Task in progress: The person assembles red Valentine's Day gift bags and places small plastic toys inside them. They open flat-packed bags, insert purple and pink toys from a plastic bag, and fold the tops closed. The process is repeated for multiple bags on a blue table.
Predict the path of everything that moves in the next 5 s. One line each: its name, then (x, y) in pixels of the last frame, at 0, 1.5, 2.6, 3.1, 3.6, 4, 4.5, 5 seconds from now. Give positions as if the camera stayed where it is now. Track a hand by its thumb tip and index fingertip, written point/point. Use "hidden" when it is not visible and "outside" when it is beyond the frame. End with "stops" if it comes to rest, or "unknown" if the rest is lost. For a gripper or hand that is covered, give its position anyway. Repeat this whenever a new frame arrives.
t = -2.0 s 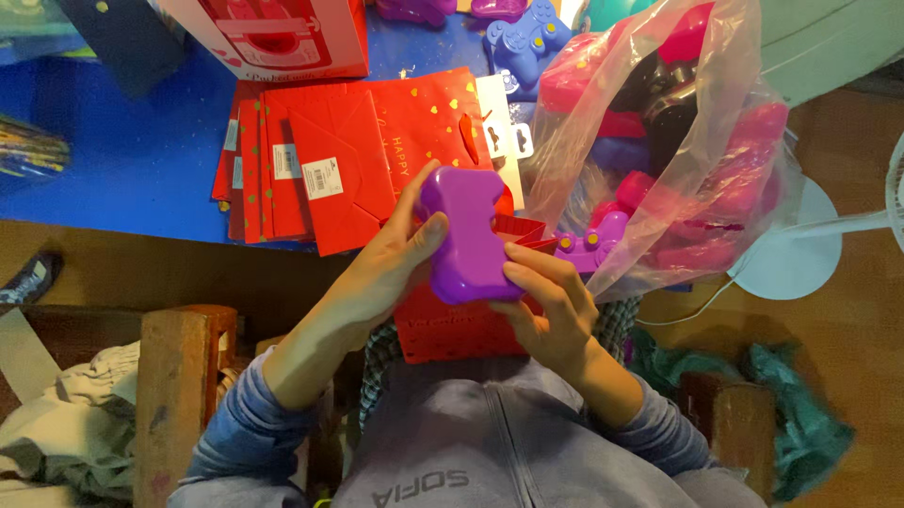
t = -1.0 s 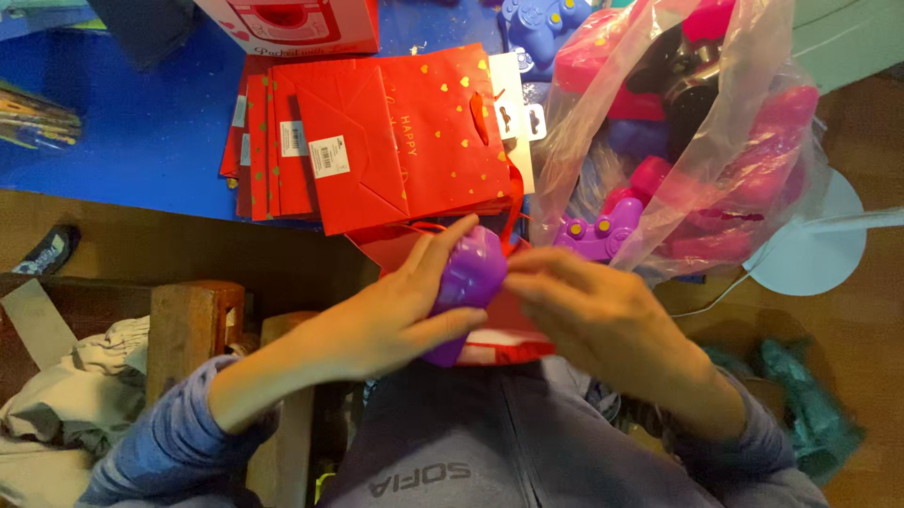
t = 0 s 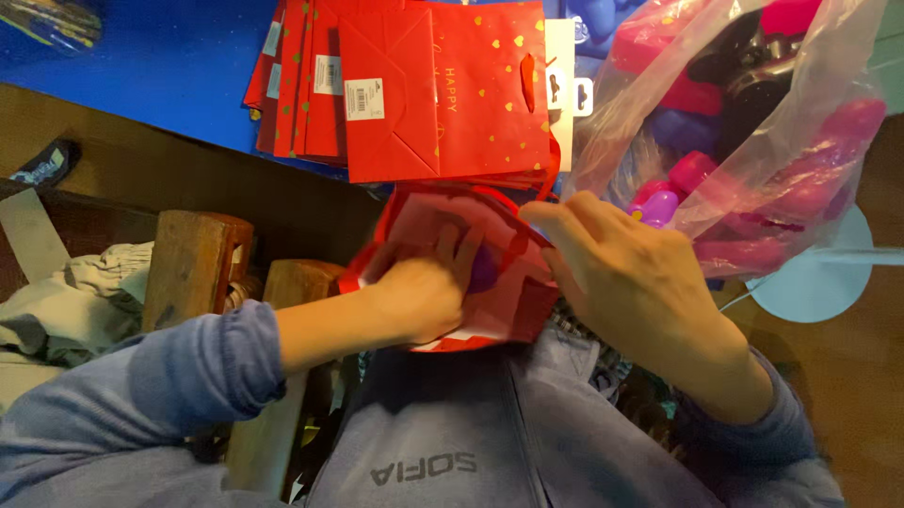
purple toy game controller: (477, 268) (458, 274) (456, 248) stops
red Valentine's gift bag with gold hearts: (455, 268) (469, 305) (472, 317) (445, 285) (452, 288) (463, 285) (442, 284) (468, 263)
black toy game controller: (756, 78) (756, 78) (756, 78) (756, 78) (776, 85) (792, 89) (498, 217) (505, 276)
left hand: (465, 298)/(466, 233) (468, 313)/(463, 287) (481, 350)/(518, 322) (474, 330)/(477, 319) (510, 343)/(519, 328) (487, 340)/(511, 322) (478, 417)/(523, 366) (488, 312)/(483, 243)
right hand: (545, 262)/(536, 232) (590, 307)/(574, 285) (653, 222)/(634, 214) (653, 252)/(680, 226) (671, 131)/(772, 58) (704, 150)/(841, 66) (483, 306)/(490, 170) (519, 318)/(491, 274)

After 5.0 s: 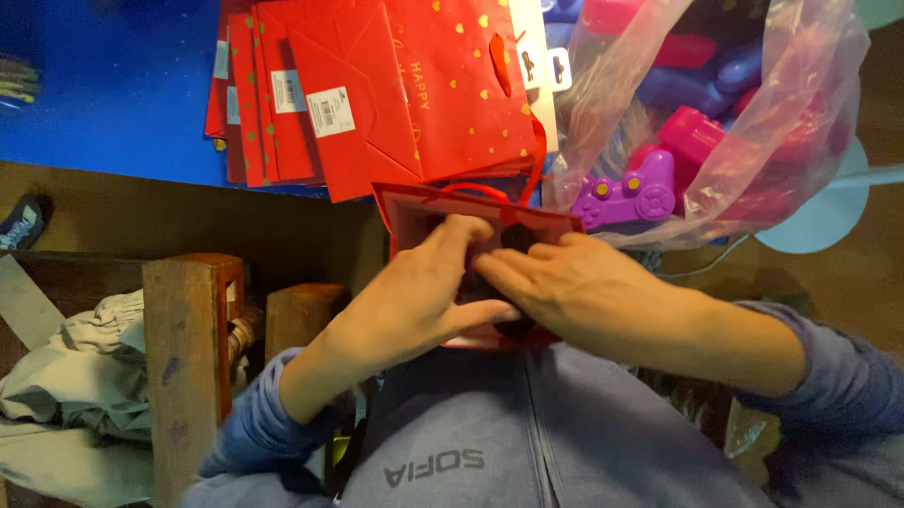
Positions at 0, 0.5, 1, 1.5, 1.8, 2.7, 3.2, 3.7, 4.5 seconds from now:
red Valentine's gift bag with gold hearts: (469, 262) (456, 296) (463, 290) (465, 284) (470, 285) (489, 266) (148, 54) (149, 44) (70, 68)
black toy game controller: (511, 275) (481, 280) (507, 262) (508, 259) (517, 263) hidden hidden hidden hidden
left hand: (499, 309)/(482, 239) (476, 309)/(467, 254) (499, 278)/(483, 248) (516, 312)/(519, 293) (459, 334)/(467, 300) (442, 273)/(442, 271) outside (75, 37)/outside (483, 188)/(466, 100)
right hand: (530, 308)/(494, 268) (541, 312)/(532, 262) (550, 293)/(565, 261) (565, 272)/(584, 243) (569, 272)/(579, 246) (578, 282)/(553, 258) (406, 210)/(356, 168) (332, 212)/(294, 186) (514, 134)/(526, 84)

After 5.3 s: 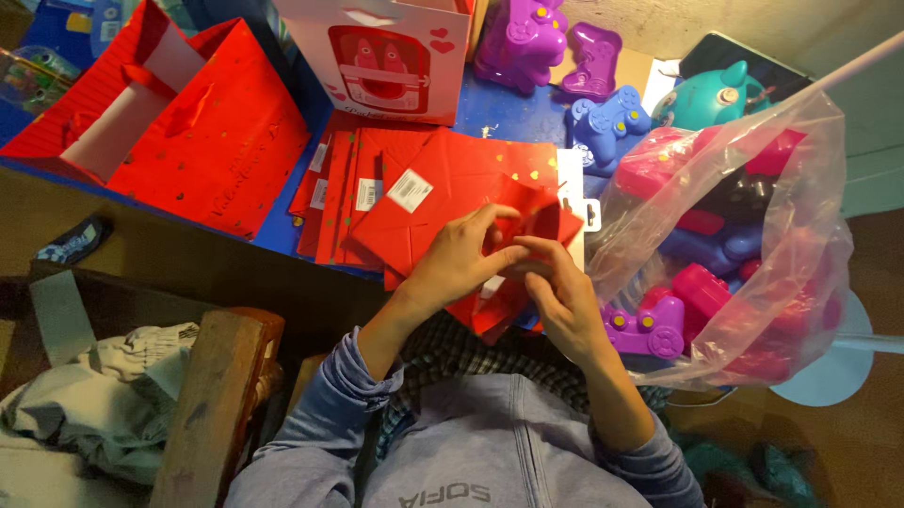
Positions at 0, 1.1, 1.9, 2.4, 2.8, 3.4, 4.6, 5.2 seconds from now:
red Valentine's gift bag with gold hearts: (466, 226) (514, 202) (530, 178) (530, 174) (549, 187) (559, 206) (528, 201) (498, 204)
purple toy game controller: (643, 329) (643, 329) (643, 329) (629, 326) (663, 312) (468, 157) (493, 197) (491, 189)
left hand: (521, 252)/(512, 211) (461, 166)/(502, 124) (545, 217)/(574, 181) (537, 223)/(551, 188) (533, 155)/(540, 136) (524, 107)/(539, 90) (461, 193)/(495, 117) (406, 140)/(472, 87)
right hand: (528, 273)/(518, 239) (458, 253)/(444, 224) (659, 306)/(665, 283) (630, 319)/(671, 292) (639, 318)/(721, 276) (492, 172)/(494, 141) (476, 266)/(459, 241) (482, 238)/(473, 200)

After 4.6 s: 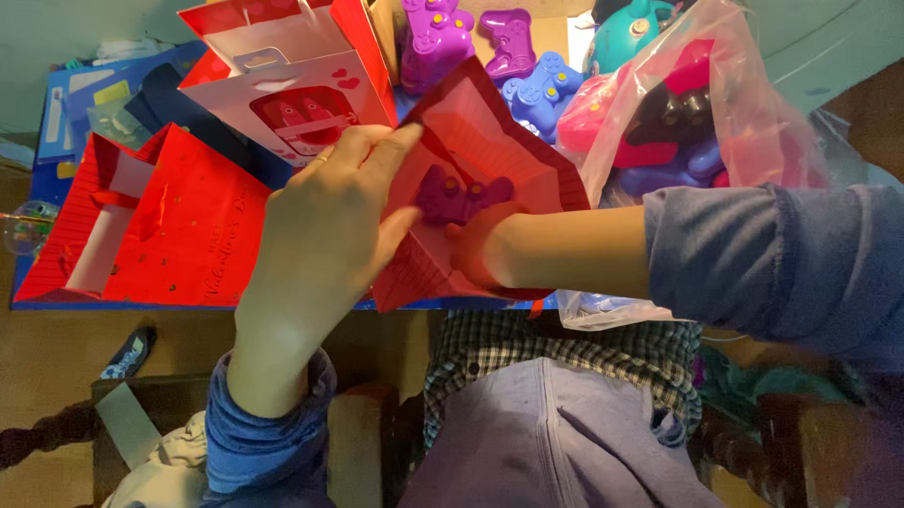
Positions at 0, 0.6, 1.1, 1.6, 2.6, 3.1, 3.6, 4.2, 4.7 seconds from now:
red Valentine's gift bag with gold hearts: (473, 190) (451, 203) (480, 194) (484, 206) (413, 145) (412, 157) (410, 157) (463, 222) (446, 225)
purple toy game controller: (460, 196) (457, 189) (452, 184) (451, 178) (439, 183) stops
pink toy game controller: (676, 220) (676, 220) (676, 220) (676, 220) (676, 220) (672, 202) (637, 168) (499, 236) (433, 268)
left hand: (403, 204)/(403, 128) (334, 175)/(374, 109) (358, 194)/(398, 123) (365, 228)/(407, 136) (424, 256)/(414, 144) (431, 297)/(415, 204) (443, 282)/(449, 198) (432, 335)/(445, 302) (429, 353)/(441, 328)
right hand: (467, 265)/(447, 247) (465, 237)/(448, 205) (494, 239)/(453, 227) (467, 227)/(455, 207) (627, 205)/(623, 169) (680, 224)/(691, 203) (686, 186)/(664, 108) (473, 244)/(441, 174) (440, 275)/(443, 266)

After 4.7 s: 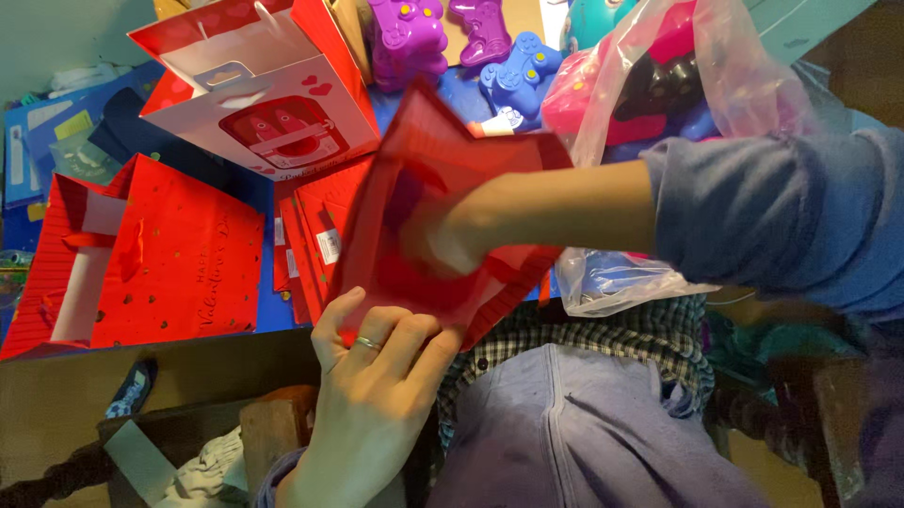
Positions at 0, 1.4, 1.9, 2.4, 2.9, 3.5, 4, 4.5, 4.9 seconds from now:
red Valentine's gift bag with gold hearts: (441, 226) (414, 235) (426, 244) (421, 206) (422, 212) (427, 221) (445, 223) (430, 213) (430, 213)
pink toy game controller: (431, 268) (420, 285) hidden hidden hidden hidden hidden hidden hidden
left hand: (439, 359)/(448, 333) (447, 368)/(403, 301) (506, 378)/(361, 293) (427, 258)/(372, 247) (369, 221)/(330, 221) (368, 229)/(342, 226) (398, 226)/(383, 218) (257, 206)/(254, 161) (247, 115)/(163, 104)
right hand: (439, 274)/(440, 265) (510, 254)/(456, 199) (479, 216)/(462, 223) (483, 186)/(436, 113) (507, 157)/outside (485, 181)/(472, 156) (512, 186)/(500, 168) (553, 52)/(501, 57) (384, 73)/(379, 54)

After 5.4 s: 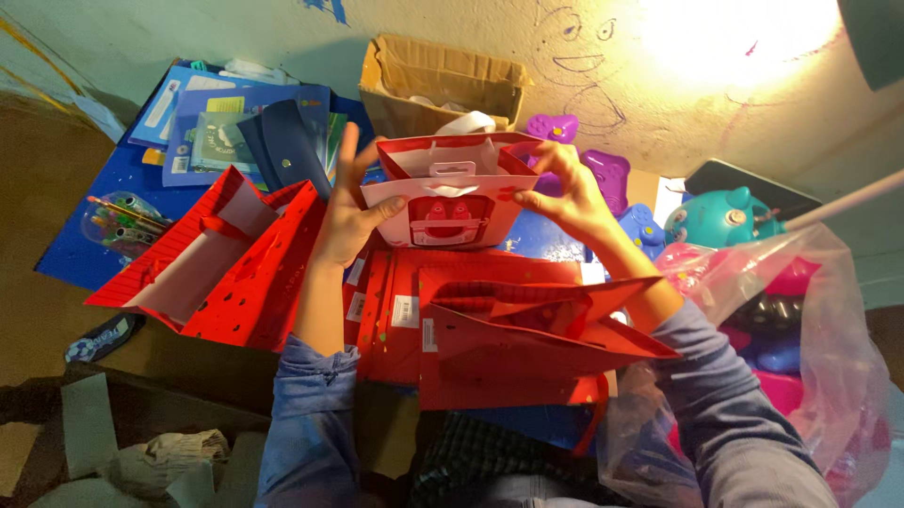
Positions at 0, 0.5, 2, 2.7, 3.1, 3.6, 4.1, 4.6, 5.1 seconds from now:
red Valentine's gift bag with gold hearts: (525, 339) (525, 339) (513, 329) (513, 288) (573, 164) (537, 173) (565, 165) (359, 287) (298, 294)
white and pink printed gift bag: (449, 195) (454, 194) (392, 177) stops
left hand: (405, 199)/(353, 123) (411, 181)/(398, 147) (409, 307)/(422, 220) (430, 266)/(409, 227) (521, 294)/(503, 249) (533, 321)/(525, 275) (461, 291)/(452, 264) (241, 312)/(158, 324) (192, 309)/(132, 300)
right hand: (517, 198)/(532, 169) (506, 182)/(511, 156) (602, 333)/(592, 255) (568, 266)/(566, 242) (609, 167)/(602, 165) (565, 177)/(564, 174) (633, 180)/(639, 177) (400, 238)/(394, 228) (362, 257)/(365, 197)

